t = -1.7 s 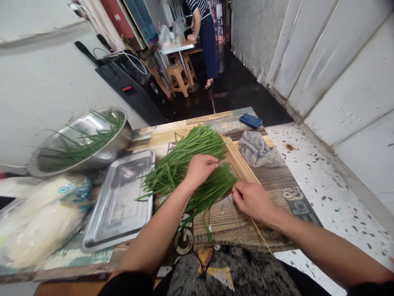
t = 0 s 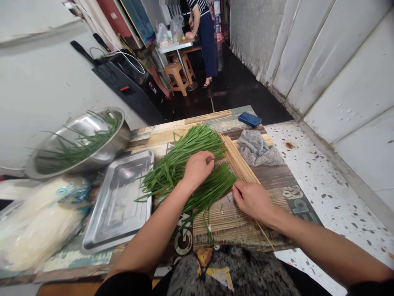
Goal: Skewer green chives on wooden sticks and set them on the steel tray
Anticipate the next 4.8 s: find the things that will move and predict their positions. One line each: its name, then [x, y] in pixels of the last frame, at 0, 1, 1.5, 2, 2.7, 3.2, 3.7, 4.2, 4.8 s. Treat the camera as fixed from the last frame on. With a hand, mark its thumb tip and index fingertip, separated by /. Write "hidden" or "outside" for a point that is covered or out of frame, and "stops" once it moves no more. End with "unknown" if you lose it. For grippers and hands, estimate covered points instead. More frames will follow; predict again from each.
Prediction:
wooden skewer of green chives: [212, 187] [213, 187] [213, 186] [214, 186] [213, 187] [213, 187] [213, 186] [215, 182] [213, 134]
left hand: [212, 161]/[215, 159] [216, 168]/[221, 166] [216, 162]/[215, 160] [215, 161]/[217, 159] [216, 161]/[218, 162] [216, 161]/[218, 164] [217, 162]/[218, 164] [213, 164]/[217, 161] [184, 186]/[186, 187]
right hand: [235, 188]/[238, 194] [235, 187]/[238, 194] [235, 188]/[239, 193] [236, 188]/[239, 193] [235, 187]/[238, 193] [235, 187]/[238, 194] [236, 187]/[239, 193] [235, 185]/[237, 189] [238, 134]/[243, 132]

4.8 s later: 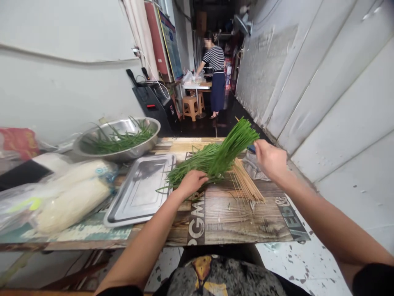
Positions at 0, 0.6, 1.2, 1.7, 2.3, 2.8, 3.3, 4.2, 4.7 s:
wooden skewer of green chives: [230, 148] [182, 160] [156, 161] [157, 167] [140, 168] stops
thin wooden skewer: hidden hidden hidden hidden [250, 174] [256, 165] [234, 166] [237, 176] [236, 179]
left hand: [209, 177]/[207, 181] [159, 184]/[176, 175] [142, 167]/[145, 162] [150, 166]/[151, 159] [212, 171]/[216, 159] [214, 156]/[214, 153] [216, 158]/[213, 150] [215, 157]/[216, 157] [218, 155]/[217, 155]
right hand: [255, 144]/[255, 146] [181, 154]/[185, 157] [151, 164]/[147, 168] [226, 176]/[224, 177] [251, 174]/[252, 179] [258, 171]/[255, 170] [237, 170]/[234, 167] [234, 172]/[231, 172] [234, 176]/[232, 176]

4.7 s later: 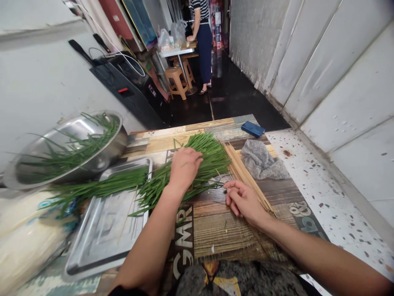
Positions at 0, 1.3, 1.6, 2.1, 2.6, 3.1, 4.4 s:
left hand: [203, 158]/[203, 156] [208, 170]/[209, 167] [208, 171]/[210, 171] [211, 172]/[213, 169] stops

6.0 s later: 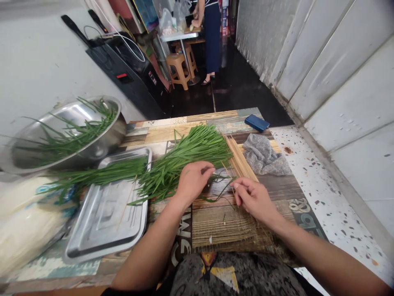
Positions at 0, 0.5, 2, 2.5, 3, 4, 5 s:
small bunch of green chives: [220, 192] [218, 193] [218, 183] [220, 182] [220, 182] [225, 184] [212, 190]
left hand: [214, 168]/[215, 169] [213, 167]/[216, 166] [218, 158]/[216, 158] [220, 160]/[222, 164] [220, 160]/[222, 165] [228, 179]/[233, 177] [205, 158]/[206, 157]

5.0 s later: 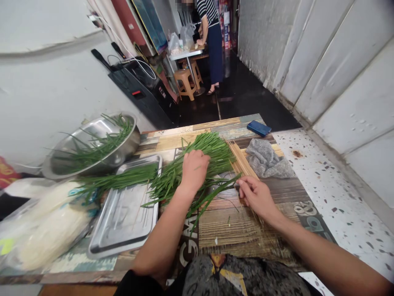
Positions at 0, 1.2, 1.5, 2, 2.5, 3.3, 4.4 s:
thin wooden skewer: [243, 187] [243, 185] [246, 181] [235, 192] [237, 186] stops
small bunch of green chives: [215, 192] [224, 187] [228, 179] [214, 187] stops
left hand: [209, 162]/[210, 162] [231, 173]/[234, 172] [233, 183]/[235, 168] [211, 183]/[211, 179] [214, 162]/[214, 163] [216, 164]/[218, 162] [216, 164]/[220, 162]
right hand: [239, 181]/[239, 189] [240, 181]/[238, 188] [242, 178]/[237, 183] [236, 192]/[232, 190] [239, 188]/[234, 183] stops

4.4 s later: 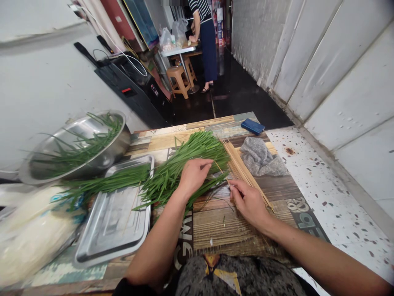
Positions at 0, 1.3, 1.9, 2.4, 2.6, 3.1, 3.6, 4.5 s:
thin wooden skewer: [230, 187] [231, 184] [231, 184] [232, 186] [232, 185] [236, 185] stops
small bunch of green chives: [207, 187] [211, 184] [211, 184] [211, 185] [213, 184] stops
left hand: [210, 164]/[214, 161] [214, 161]/[215, 161] [213, 160]/[216, 163] [214, 160]/[216, 162] [216, 162]/[219, 163] [214, 165]/[214, 164] [220, 160]/[219, 162] [217, 160]/[221, 157]

